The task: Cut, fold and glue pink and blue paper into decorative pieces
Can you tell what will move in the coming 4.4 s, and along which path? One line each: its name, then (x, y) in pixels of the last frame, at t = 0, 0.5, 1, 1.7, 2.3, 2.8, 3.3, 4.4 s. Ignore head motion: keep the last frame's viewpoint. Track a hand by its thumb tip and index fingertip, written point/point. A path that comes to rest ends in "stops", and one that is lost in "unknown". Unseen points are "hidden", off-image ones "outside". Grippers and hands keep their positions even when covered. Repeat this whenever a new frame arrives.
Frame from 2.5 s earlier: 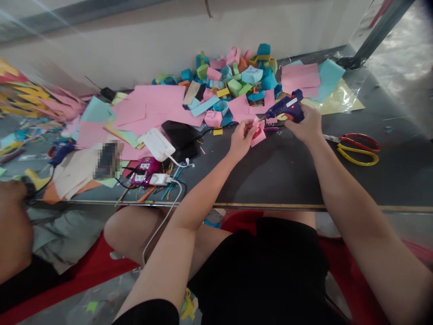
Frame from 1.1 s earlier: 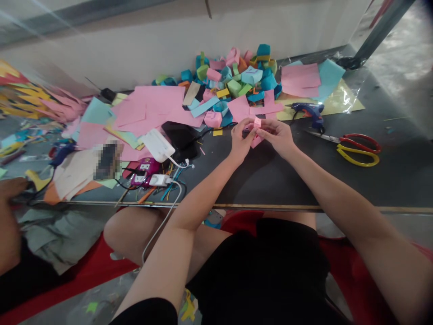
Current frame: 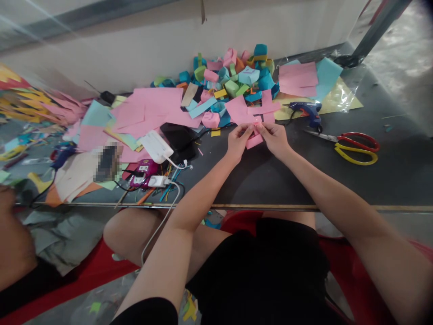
pink paper box with tab: (254, 138) (265, 137) (271, 138) (268, 143) (268, 143) (273, 139) (273, 139) (267, 148)
rounded pink paper lid: hidden (254, 124) (253, 127) (248, 122) (251, 126) (244, 128) (246, 128) (254, 131)
left hand: (252, 123)/(253, 128) (255, 133)/(252, 118) (256, 136)/(254, 123) (238, 114)/(244, 117) (239, 115)/(249, 122) (250, 125)/(247, 126) (248, 125)/(249, 128) (252, 139)/(255, 127)
right hand: (257, 124)/(256, 134) (264, 120)/(266, 129) (266, 117)/(269, 127) (258, 122)/(263, 131) (258, 122)/(262, 130) (265, 116)/(265, 122) (263, 117)/(264, 124) (256, 133)/(259, 138)

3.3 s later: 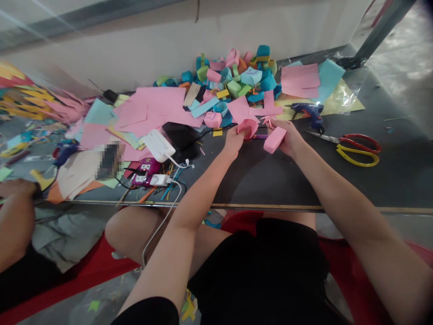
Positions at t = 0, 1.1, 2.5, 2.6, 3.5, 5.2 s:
pink paper box with tab: (275, 140) (269, 149) (268, 150) (268, 150) (269, 151) (257, 146)
rounded pink paper lid: (248, 128) (256, 132) (261, 132) (261, 132) (262, 133) (254, 129)
left hand: (250, 125)/(251, 128) (254, 139)/(257, 128) (255, 144)/(263, 133) (256, 144)/(263, 133) (257, 145)/(264, 133) (250, 135)/(257, 129)
right hand: (266, 117)/(266, 125) (258, 133)/(261, 138) (265, 134)/(265, 141) (265, 134)/(265, 141) (266, 135)/(265, 141) (260, 133)/(260, 135)

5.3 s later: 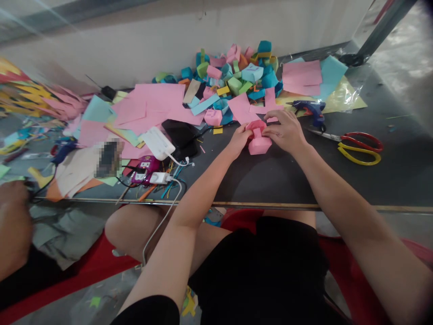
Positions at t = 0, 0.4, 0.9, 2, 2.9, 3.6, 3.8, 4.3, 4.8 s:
pink paper box with tab: (259, 144) (261, 144) (257, 140) (256, 139) (259, 144) (258, 145) (261, 141) (254, 127) (254, 128)
rounded pink paper lid: (256, 126) (257, 126) (255, 119) (252, 120) (261, 122) (265, 122) (269, 119) (267, 121) hidden
right hand: (262, 130)/(262, 133) (263, 129)/(262, 134) (260, 126)/(261, 120) (258, 124)/(259, 119) (259, 123)/(261, 128) unknown

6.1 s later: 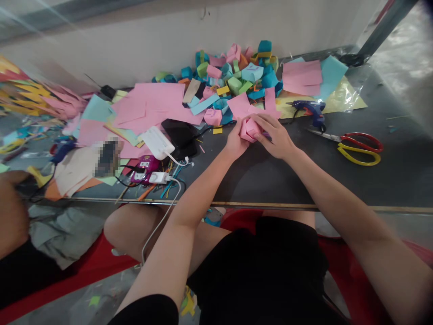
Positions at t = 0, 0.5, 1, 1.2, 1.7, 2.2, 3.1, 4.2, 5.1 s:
pink paper box with tab: (250, 130) (249, 133) (248, 130) (248, 128) (246, 127) (246, 129) (252, 123) (257, 141) (254, 144)
purple pen: (267, 135) (267, 135) (267, 135) (267, 135) (267, 135) (267, 135) hidden (269, 118) (269, 127)
left hand: (237, 117)/(250, 110) (239, 116)/(252, 110) (241, 114)/(253, 106) (239, 114)/(247, 106) (237, 115)/(245, 107) (236, 114)/(252, 113) (239, 112)/(254, 115) (253, 130)/(255, 131) (257, 124)/(255, 122)
right hand: (254, 136)/(246, 115) (252, 139)/(241, 119) (255, 140)/(248, 108) (255, 129)/(256, 105) (253, 130)/(251, 114) (253, 131)/(249, 117) (250, 135)/(249, 116) (271, 121)/(270, 121) (259, 125)/(264, 126)

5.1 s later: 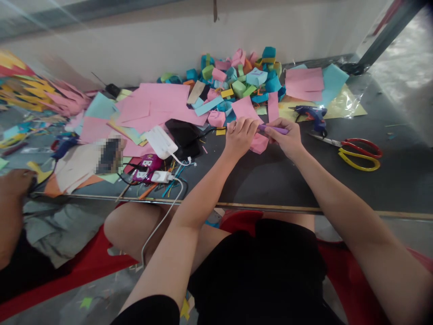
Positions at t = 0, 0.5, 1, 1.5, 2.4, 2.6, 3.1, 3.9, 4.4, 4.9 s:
purple pen: (273, 130) (276, 129) (278, 130) (290, 123) (273, 123) (280, 120) (342, 87) (287, 121) (281, 128) (278, 131)
pink paper strip: hidden hidden (245, 134) (259, 130) (256, 129) (257, 128) (248, 123) (237, 114) (231, 117) (231, 117)
left hand: (260, 127)/(258, 125) (266, 134)/(254, 137) (270, 136)/(260, 142) (245, 118)/(246, 125) (256, 135)/(252, 126) (254, 133)/(250, 129) (243, 126)/(243, 129) (249, 126)/(243, 123) (262, 150)/(256, 137) (265, 150)/(256, 136)
right hand: (263, 128)/(267, 129) (264, 126)/(271, 131) (268, 118)/(273, 131) (282, 112)/(274, 117) (294, 100)/(275, 123) (298, 100)/(278, 120) (338, 100)/(334, 100) (296, 98)/(284, 118) (272, 115)/(282, 128) (264, 125)/(278, 132)

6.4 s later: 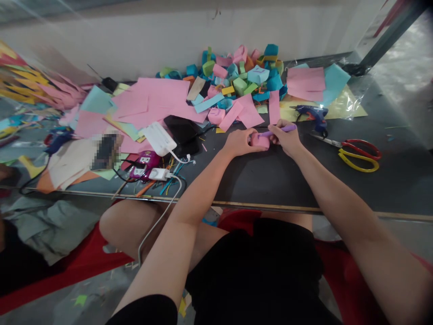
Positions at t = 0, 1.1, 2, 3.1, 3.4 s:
purple pen: (279, 131) (282, 130) (283, 130) (289, 122) (281, 129)
right hand: (265, 126)/(277, 131) (270, 125)/(283, 129) (269, 125)/(282, 129) (293, 105)/(280, 118) (287, 109)/(283, 126)

